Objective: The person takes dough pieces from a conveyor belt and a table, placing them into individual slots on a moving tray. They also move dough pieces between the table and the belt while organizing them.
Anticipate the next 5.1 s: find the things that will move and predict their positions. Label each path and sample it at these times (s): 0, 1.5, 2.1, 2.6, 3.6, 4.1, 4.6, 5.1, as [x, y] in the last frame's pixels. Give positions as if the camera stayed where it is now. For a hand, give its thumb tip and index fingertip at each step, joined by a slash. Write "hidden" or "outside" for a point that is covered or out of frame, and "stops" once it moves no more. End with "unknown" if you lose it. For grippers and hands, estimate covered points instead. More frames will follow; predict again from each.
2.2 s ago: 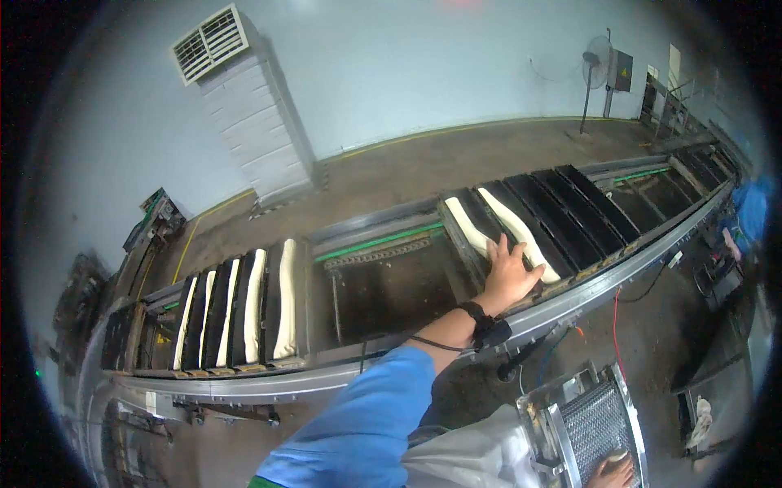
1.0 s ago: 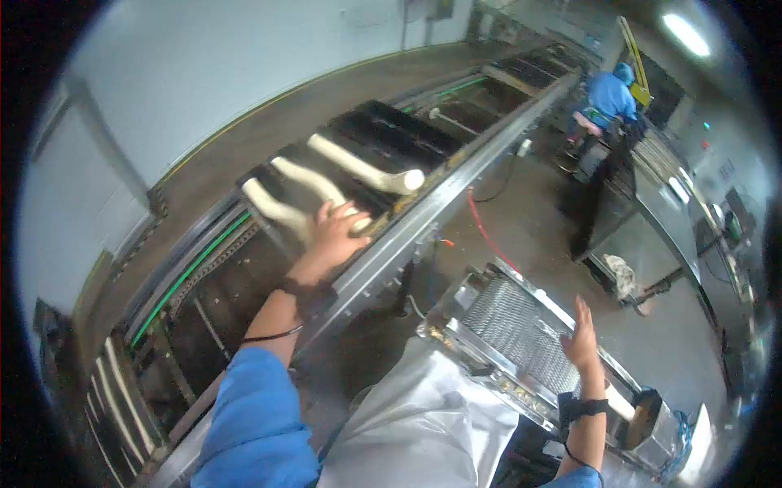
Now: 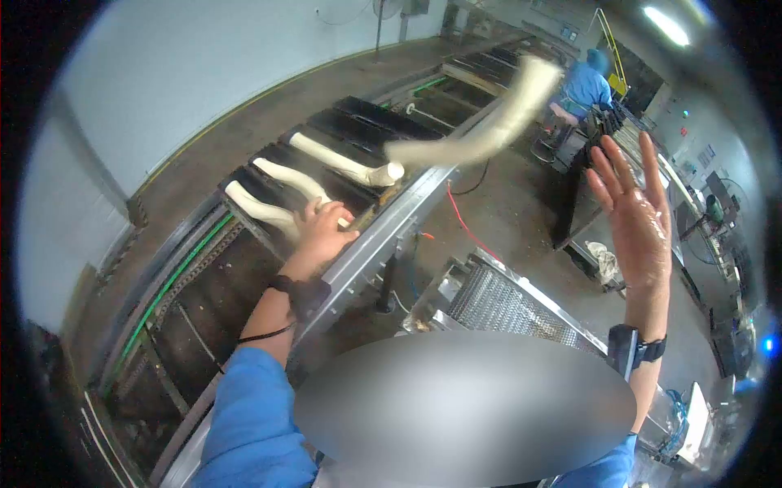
long white dough log: [346, 166] [346, 166] [346, 166] [220, 222] [142, 311] [142, 311] hidden hidden
long white dough log: [491, 137] [331, 154] [331, 154] [331, 154] [331, 154] [331, 154] hidden hidden
long white dough log: hidden [628, 386] [617, 383] [597, 352] [218, 212] [203, 256] hidden hidden
long white dough log: hidden hidden hidden hidden [637, 389] [637, 389] [650, 384] [637, 414]

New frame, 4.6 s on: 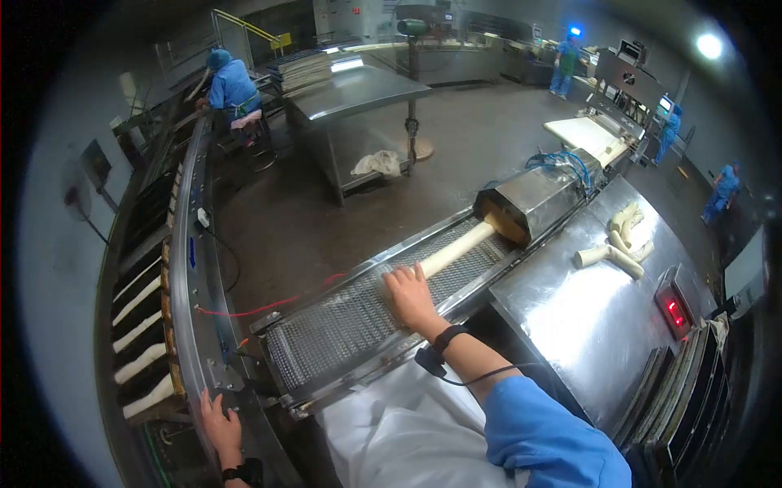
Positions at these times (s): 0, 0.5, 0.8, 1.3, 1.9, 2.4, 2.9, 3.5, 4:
long white dough log: [447, 254] [461, 289] [555, 307] [555, 309] [581, 316] [581, 316] [581, 316] [565, 305] [136, 384]
long white dough log: hidden hidden hidden [471, 240] [471, 240] [453, 250] [563, 308] [549, 316] [135, 341]
left hand: [228, 413]/[218, 398] [220, 402]/[213, 389] [220, 401]/[214, 388] [219, 401]/[212, 388] [219, 400]/[213, 387] [220, 399]/[215, 386] [219, 400]/[213, 387] [160, 440]/[147, 442] [149, 462]/[127, 457]
right hand: [396, 289]/[389, 275] [489, 300]/[495, 281] [588, 352]/[595, 342] [558, 324]/[568, 328] [502, 296]/[501, 272] [414, 293]/[407, 282] [590, 351]/[600, 343] [557, 348]/[553, 328] [123, 401]/[115, 340]

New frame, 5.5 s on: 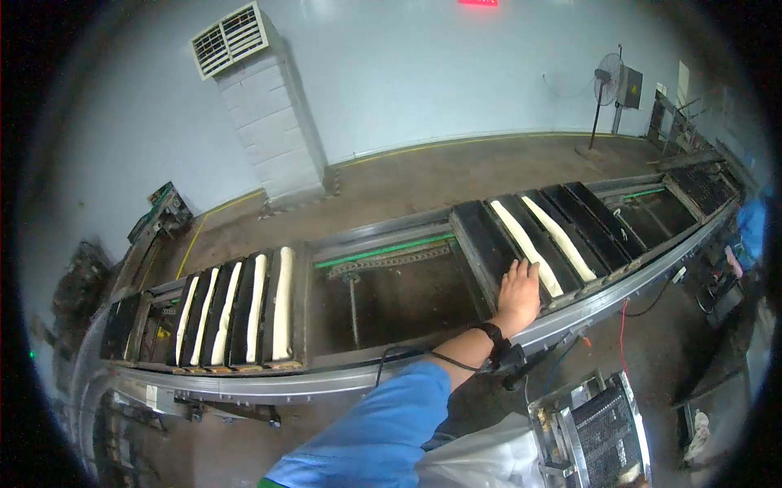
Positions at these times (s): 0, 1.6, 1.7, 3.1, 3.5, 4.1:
long white dough log: [527, 248] [540, 247] [542, 245] [552, 237] stops
long white dough log: [631, 475] [507, 249] [510, 247] [528, 243] stops
left hand: [528, 287]/[533, 262] [558, 285]/[546, 263] [559, 284]/[547, 264] [627, 268]/[625, 249] [627, 252]/[611, 233] [641, 250]/[629, 232]
right hand: [622, 482]/[635, 482] outside outside/[663, 487] unknown

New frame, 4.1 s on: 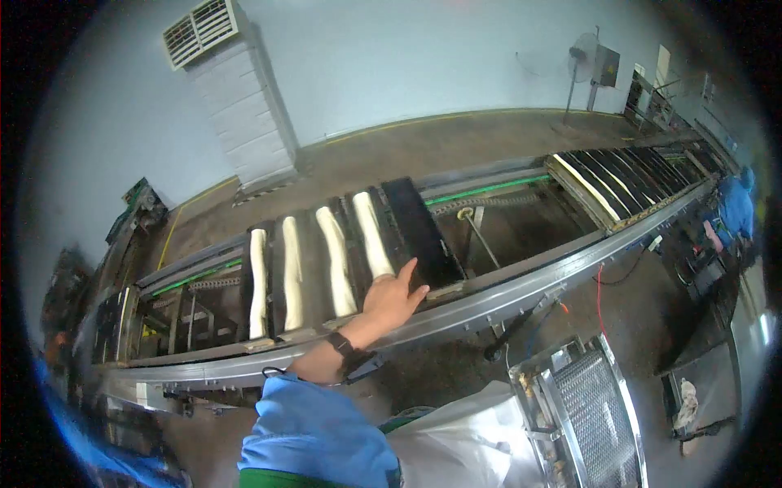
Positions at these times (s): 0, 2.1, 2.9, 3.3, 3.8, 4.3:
long white dough log: hidden hidden [714, 377] [719, 356] [715, 338] [704, 165]

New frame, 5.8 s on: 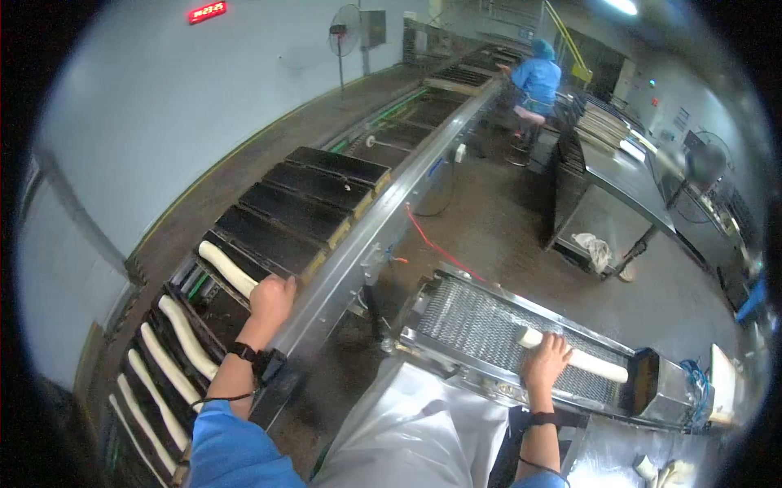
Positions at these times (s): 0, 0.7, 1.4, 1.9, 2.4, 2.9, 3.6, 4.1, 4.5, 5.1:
long white dough log: [232, 272] [238, 233] [216, 233] [235, 229] [218, 234] [230, 228] [278, 221] [255, 222] [215, 236] [196, 268]
long white dough log: [579, 359] [539, 350] [345, 161] [285, 213] stops
long white dough log: hidden [610, 375] [610, 375] [594, 367] [566, 321] [321, 191] stops
long white dough log: hidden hidden hidden hidden hidden hidden [613, 371] [603, 376] [576, 328] [277, 212]
left hand: [290, 281]/[283, 291] [308, 230]/[302, 250] [307, 232]/[302, 252] [308, 231]/[300, 250] [307, 232]/[302, 252] [306, 232]/[300, 253] [312, 223]/[306, 247] [305, 221]/[307, 250] [297, 228]/[300, 249] [268, 258]/[272, 279]
right hand: [541, 351]/[549, 334] [489, 347]/[499, 333] [433, 186]/[455, 131] [554, 359]/[566, 330] [569, 293]/[575, 284] [519, 267]/[540, 229] [595, 381]/[612, 362] [589, 380]/[594, 373] [600, 300]/[602, 294] [536, 302]/[557, 263]

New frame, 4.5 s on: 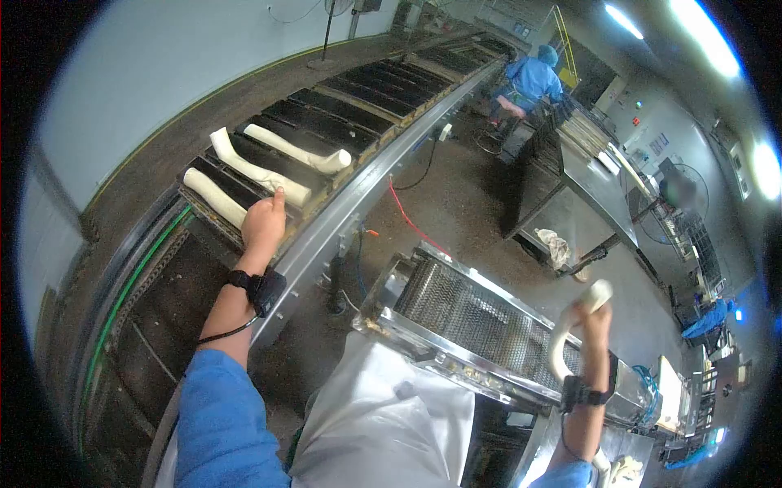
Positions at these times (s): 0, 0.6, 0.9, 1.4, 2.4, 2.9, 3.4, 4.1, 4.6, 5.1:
long white dough log: [219, 200] [179, 242] [106, 472] [106, 472] [106, 472] [106, 472] [106, 472] [106, 472] hidden hidden
long white dough log: [255, 172] [255, 172] [209, 215] [178, 244] [110, 435] [110, 435] [110, 435] [110, 435] [110, 435] hidden
long white dough log: [297, 152] [297, 152] [297, 152] [297, 152] [152, 299] [114, 406] [114, 406] [114, 406] [114, 406] hidden
long white dough log: [566, 327] [299, 172] [299, 172] [299, 172] [299, 172] [142, 344] [130, 375] [130, 375] [130, 375] hidden
long white dough log: hidden hidden hidden [585, 373] [566, 369] [517, 310] [145, 292] [136, 335] hidden hidden
left hand: [280, 190]/[278, 213] [244, 222]/[246, 247] [224, 225]/[218, 217] [191, 229]/[177, 236] [191, 324]/[177, 284] [167, 306]/[147, 287] [163, 287]/[156, 281] [203, 283]/[200, 271] [334, 264]/[343, 249] [344, 248]/[348, 235]
right hand: [580, 302]/[582, 297] [525, 296]/[548, 262] [547, 377]/[566, 369] [559, 384]/[579, 368] [540, 364]/[547, 355] [607, 340]/[598, 264] [479, 338]/[489, 281] [554, 360]/[570, 341] [552, 365]/[565, 345] [538, 351]/[541, 344]

